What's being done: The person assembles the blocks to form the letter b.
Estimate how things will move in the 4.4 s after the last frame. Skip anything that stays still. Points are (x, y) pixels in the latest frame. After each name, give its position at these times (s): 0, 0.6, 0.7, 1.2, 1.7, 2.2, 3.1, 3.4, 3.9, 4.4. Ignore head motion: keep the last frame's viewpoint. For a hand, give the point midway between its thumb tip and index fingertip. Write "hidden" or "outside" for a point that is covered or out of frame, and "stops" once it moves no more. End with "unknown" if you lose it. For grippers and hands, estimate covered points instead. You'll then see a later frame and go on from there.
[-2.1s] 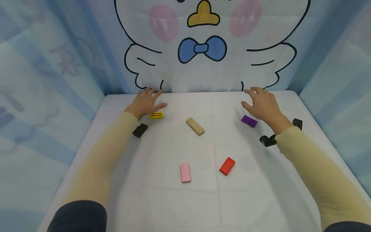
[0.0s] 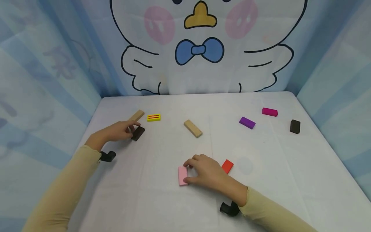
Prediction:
light pink block: (183, 176) (188, 171) (189, 171) (189, 170) (189, 169) (190, 168) stops
dark brown block: (138, 133) (142, 133) (144, 133) (152, 134) (163, 136) (178, 139) (191, 149) stops
left hand: (137, 130) (142, 130) (144, 130) (152, 131) (163, 134) (178, 137) (190, 148) (190, 148) (190, 145) (191, 129)
right hand: (186, 173) (192, 168) (193, 168) (196, 170) (196, 170) (196, 170) (196, 168) (194, 163) (193, 160) (192, 161)

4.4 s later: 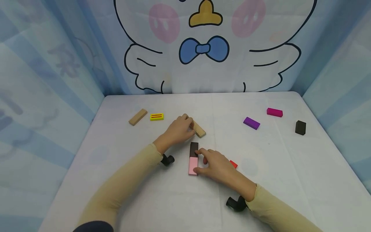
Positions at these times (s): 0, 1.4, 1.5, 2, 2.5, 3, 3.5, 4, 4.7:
plain wooden block: (138, 117) (138, 117) (138, 117) (138, 117) (138, 117) (138, 117) (138, 117) (140, 116) (149, 118)
left hand: (195, 129) (197, 128) (196, 128) (196, 130) (196, 132) (194, 129) (175, 119) (138, 111) (150, 113)

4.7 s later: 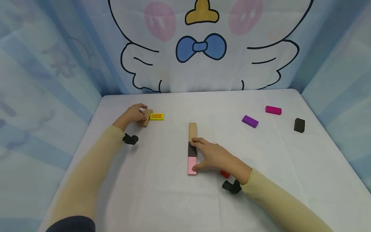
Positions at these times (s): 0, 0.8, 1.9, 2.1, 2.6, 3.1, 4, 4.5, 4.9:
plain wooden block: (146, 118) (169, 116) (192, 114) stops
yellow block with red stripes: (157, 117) (179, 115) (201, 112) stops
left hand: (148, 113) (170, 112) (192, 110) (193, 110) (194, 111) (192, 119) (195, 140) stops

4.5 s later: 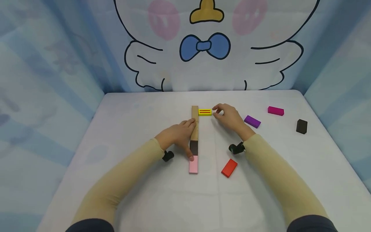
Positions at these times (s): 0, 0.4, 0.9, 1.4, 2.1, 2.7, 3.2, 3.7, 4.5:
yellow block with red stripes: (205, 112) (205, 112) (206, 114) (207, 121) (206, 125) stops
purple block: (252, 121) (252, 121) (252, 121) (252, 121) (252, 121) (252, 121) (252, 121) (250, 123) (232, 131)
right hand: (214, 112) (212, 110) (212, 116) (212, 124) (212, 128) (213, 127) (243, 116) (252, 120) (234, 127)

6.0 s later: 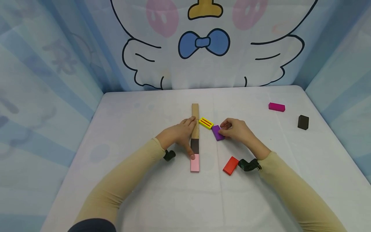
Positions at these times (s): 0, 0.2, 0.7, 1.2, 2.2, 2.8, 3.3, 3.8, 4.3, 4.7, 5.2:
red block: (231, 166) (231, 166) (231, 165) (226, 159) (224, 150) stops
right hand: (221, 130) (225, 129) (236, 157) (230, 159) (227, 150) (227, 149) (228, 148) (226, 147) (230, 142) (257, 124) (272, 109)

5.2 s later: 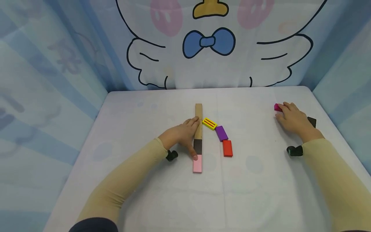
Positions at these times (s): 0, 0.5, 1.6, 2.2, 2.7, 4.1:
magenta block: (279, 107) (277, 114) (262, 138) (250, 153) (238, 164) (225, 165)
right hand: (278, 110) (278, 114) (265, 140) (254, 157) (242, 167) (236, 158)

